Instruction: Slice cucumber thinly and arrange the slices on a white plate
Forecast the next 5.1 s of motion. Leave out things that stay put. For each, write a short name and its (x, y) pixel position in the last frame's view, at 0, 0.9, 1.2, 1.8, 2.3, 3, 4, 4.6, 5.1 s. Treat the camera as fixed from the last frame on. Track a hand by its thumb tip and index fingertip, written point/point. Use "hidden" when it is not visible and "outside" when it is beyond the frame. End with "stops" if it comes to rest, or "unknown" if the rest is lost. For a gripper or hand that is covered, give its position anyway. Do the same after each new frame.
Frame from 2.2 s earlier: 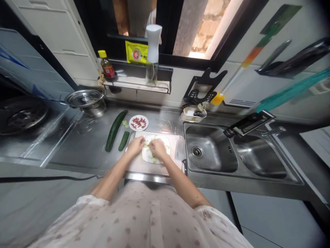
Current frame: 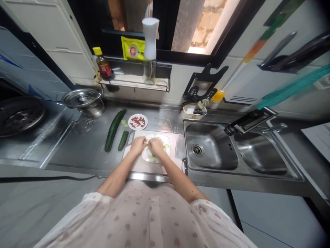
left hand: (146, 143)/(146, 142) (146, 143)/(146, 141) (145, 142)/(146, 141) (144, 141)/(145, 139) (146, 143)/(146, 140) (146, 143)/(146, 140) (139, 149)/(138, 145) (142, 155)/(143, 150) (145, 155)/(143, 149)
right hand: (150, 143)/(150, 144) (150, 143)/(151, 144) (150, 143)/(151, 144) (150, 143)/(151, 144) (150, 143)/(151, 144) (150, 143)/(151, 143) (173, 152)/(172, 148) (169, 158)/(169, 154) (172, 157)/(171, 153)

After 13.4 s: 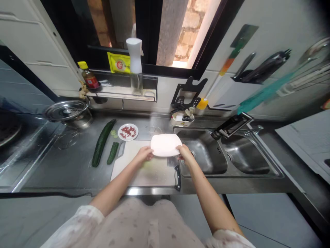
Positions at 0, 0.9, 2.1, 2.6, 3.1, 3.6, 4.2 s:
empty white square plate: (166, 145) (152, 132) stops
short cucumber piece: (113, 153) (113, 153) (113, 153) (113, 153) (113, 151) (113, 151) (130, 158)
cleaver with black handle: (175, 166) (175, 166) (175, 166) (175, 166) (173, 157) stops
left hand: (154, 150)/(153, 150) (142, 139)/(142, 136) (142, 138)/(141, 136) (143, 138)/(141, 136) (116, 148)/(112, 144) (118, 150)/(113, 145) (132, 160)/(133, 153)
right hand: (176, 148)/(175, 146) (160, 137)/(163, 134) (159, 137)/(164, 136) (162, 136)/(166, 134) (174, 163)/(177, 161) (174, 166)/(178, 163) (174, 167)/(178, 164)

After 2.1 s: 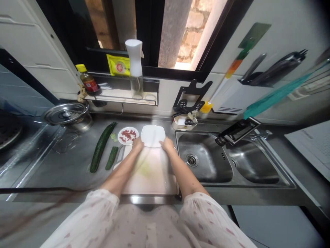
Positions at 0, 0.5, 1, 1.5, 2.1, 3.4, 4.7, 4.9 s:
short cucumber piece: (112, 158) (112, 158) (112, 156) (112, 156) (130, 164) (136, 169) stops
cleaver with black handle: (172, 170) (172, 170) (174, 166) (174, 165) (174, 165) (150, 168) (144, 170) (144, 170)
left hand: (142, 143)/(141, 140) (143, 143)/(141, 141) (115, 153)/(111, 148) (117, 155)/(112, 149) (131, 167)/(132, 159) (138, 169)/(142, 164) stops
right hand: (160, 142)/(165, 140) (163, 141)/(167, 139) (175, 170)/(179, 168) (175, 174)/(180, 170) (175, 174)/(179, 171) (157, 176)/(157, 176) (153, 180)/(150, 178) (152, 179)/(150, 178)

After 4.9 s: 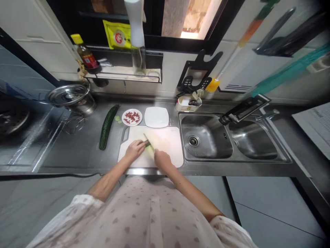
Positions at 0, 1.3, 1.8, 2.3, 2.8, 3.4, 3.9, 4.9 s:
right hand: (158, 154)/(156, 154) (154, 149)/(151, 148) (156, 152)/(154, 152) (155, 152)/(153, 151) (153, 149)/(151, 147) (153, 148)/(150, 147) (154, 150)/(152, 148) (153, 150)/(152, 150)

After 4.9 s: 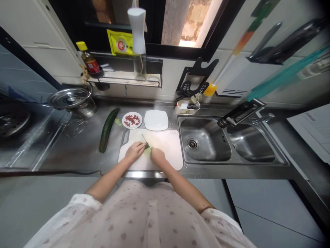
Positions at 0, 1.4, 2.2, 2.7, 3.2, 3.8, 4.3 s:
cleaver with black handle: (147, 143) (150, 147) (147, 142) (150, 147) (147, 143) (151, 150) (154, 149)
right hand: (153, 153)/(151, 152) (157, 158)/(155, 158) (153, 152)/(151, 151) (157, 158)/(155, 158) (152, 151)/(150, 150) (159, 162)/(156, 161) (162, 160)/(161, 159)

